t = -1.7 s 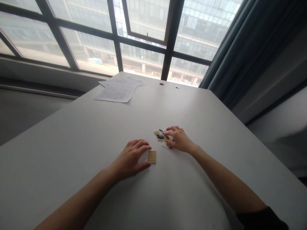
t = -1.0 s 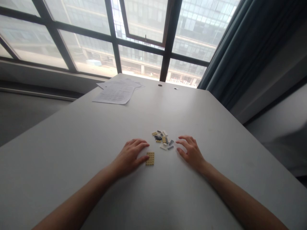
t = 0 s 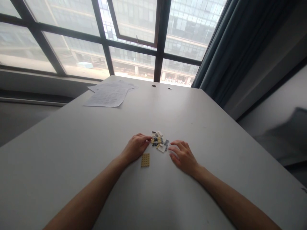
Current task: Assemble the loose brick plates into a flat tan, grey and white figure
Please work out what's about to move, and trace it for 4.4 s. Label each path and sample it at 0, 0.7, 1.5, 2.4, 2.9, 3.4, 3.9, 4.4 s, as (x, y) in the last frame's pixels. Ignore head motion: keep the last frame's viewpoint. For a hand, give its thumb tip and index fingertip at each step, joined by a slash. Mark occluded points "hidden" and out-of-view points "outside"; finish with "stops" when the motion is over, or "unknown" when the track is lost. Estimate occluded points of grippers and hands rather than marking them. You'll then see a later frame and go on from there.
small tan plate: (159, 140) (159, 140) (163, 139) (163, 145) (161, 157) (161, 156) (165, 151) hidden
left hand: (149, 141)/(153, 139) (146, 139)/(151, 136) (148, 141)/(152, 138) (145, 140)/(149, 140) (148, 170)/(150, 149) (147, 168)/(151, 152) stops
right hand: (172, 154)/(168, 150) (165, 149)/(164, 140) (162, 142)/(161, 137) (162, 147)/(162, 142) (160, 162)/(159, 153) (162, 160)/(161, 152) (165, 155)/(165, 145) (150, 140)/(150, 137)

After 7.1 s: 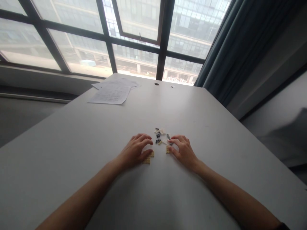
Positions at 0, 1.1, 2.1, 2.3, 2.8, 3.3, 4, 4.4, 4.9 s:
small tan plate: (168, 150) (168, 149) (157, 155) (157, 154) (156, 154) (168, 149) (167, 151) (161, 153) (158, 152)
left hand: (152, 150)/(153, 145) (156, 148)/(158, 146) (146, 154)/(149, 149) (146, 153)/(149, 150) (145, 152)/(148, 150) stops
right hand: (169, 147)/(167, 142) (171, 146)/(170, 143) (158, 157)/(158, 152) (157, 155)/(156, 152) (156, 156)/(155, 152) (170, 151)/(170, 144) (168, 155)/(167, 149) (163, 157)/(162, 150) (160, 157)/(158, 148)

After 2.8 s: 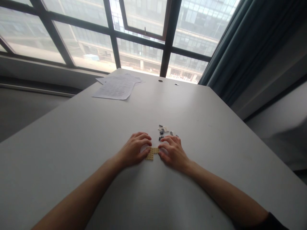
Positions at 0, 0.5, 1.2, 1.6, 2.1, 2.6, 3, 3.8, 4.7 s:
small tan plate: (159, 151) (172, 147) (170, 149) (165, 150) (162, 150) (161, 150) (161, 150) (170, 142) (164, 147)
left hand: (149, 149)/(151, 147) (148, 147)/(151, 146) (148, 147)/(151, 145) (148, 147)/(151, 146) (148, 147)/(150, 146) (148, 148)/(151, 146) (148, 147)/(151, 146) (148, 148)/(151, 146) (161, 150)/(162, 148)
right hand: (159, 153)/(158, 149) (174, 149)/(173, 142) (171, 153)/(171, 146) (166, 154)/(165, 148) (163, 154)/(162, 145) (162, 155)/(161, 147) (162, 155)/(162, 144) (171, 144)/(169, 141) (164, 151)/(167, 144)

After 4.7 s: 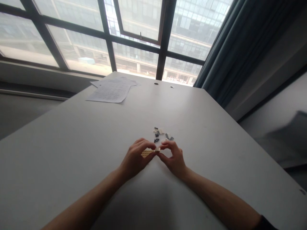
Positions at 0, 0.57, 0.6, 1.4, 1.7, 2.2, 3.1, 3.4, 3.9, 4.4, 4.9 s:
left hand: (156, 152)/(156, 150) (155, 155)/(158, 152) (155, 155)/(158, 151) (146, 146)/(146, 143) (146, 147)/(147, 145) (146, 147)/(147, 145) (142, 141)/(143, 140) stops
right hand: (158, 153)/(161, 146) (159, 153)/(158, 152) (159, 153)/(158, 151) (157, 157)/(158, 147) (157, 159)/(156, 149) (156, 160)/(156, 149) (164, 150)/(162, 143) (174, 142)/(171, 139) (176, 141)/(173, 137) (175, 140)/(172, 137) (174, 140)/(172, 137)

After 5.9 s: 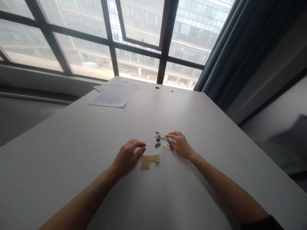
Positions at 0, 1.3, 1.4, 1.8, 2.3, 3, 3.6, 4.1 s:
grey strip plate: (168, 140) (155, 153) (155, 153) (155, 154) (155, 153) (163, 158) (161, 158) (160, 159)
left hand: (145, 148)/(146, 148) (152, 155)/(153, 153) (152, 155)/(153, 153) (152, 155)/(152, 158) (153, 157)/(151, 160) (153, 161)/(153, 154) (153, 167)/(155, 159) (153, 165)/(156, 158)
right hand: (171, 142)/(165, 138) (159, 148)/(157, 151) (159, 149)/(158, 151) (158, 151)/(157, 151) (157, 154)/(156, 149) (165, 162)/(161, 152) (162, 165)/(160, 155) (161, 165)/(159, 153)

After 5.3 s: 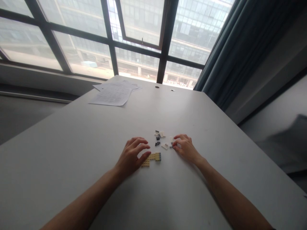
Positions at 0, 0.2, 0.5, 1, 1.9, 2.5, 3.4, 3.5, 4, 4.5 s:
grey strip plate: (172, 146) (167, 146) (156, 156) (155, 157) (165, 150) (162, 157) stops
left hand: (149, 152)/(149, 149) (153, 157)/(154, 150) (156, 161)/(157, 154) (154, 161)/(158, 151) (156, 167)/(160, 156) (156, 169)/(161, 159) (154, 162)/(158, 154) (154, 161)/(157, 154) (153, 159)/(155, 153) (153, 158)/(155, 154)
right hand: (174, 146)/(173, 147) (168, 147)/(167, 147) (156, 160)/(157, 157) (155, 166)/(158, 160) (168, 154)/(162, 148) (162, 160)/(159, 152) (177, 145)/(176, 145) (177, 145)/(176, 145) (178, 144)/(176, 144) (177, 144)/(175, 141)

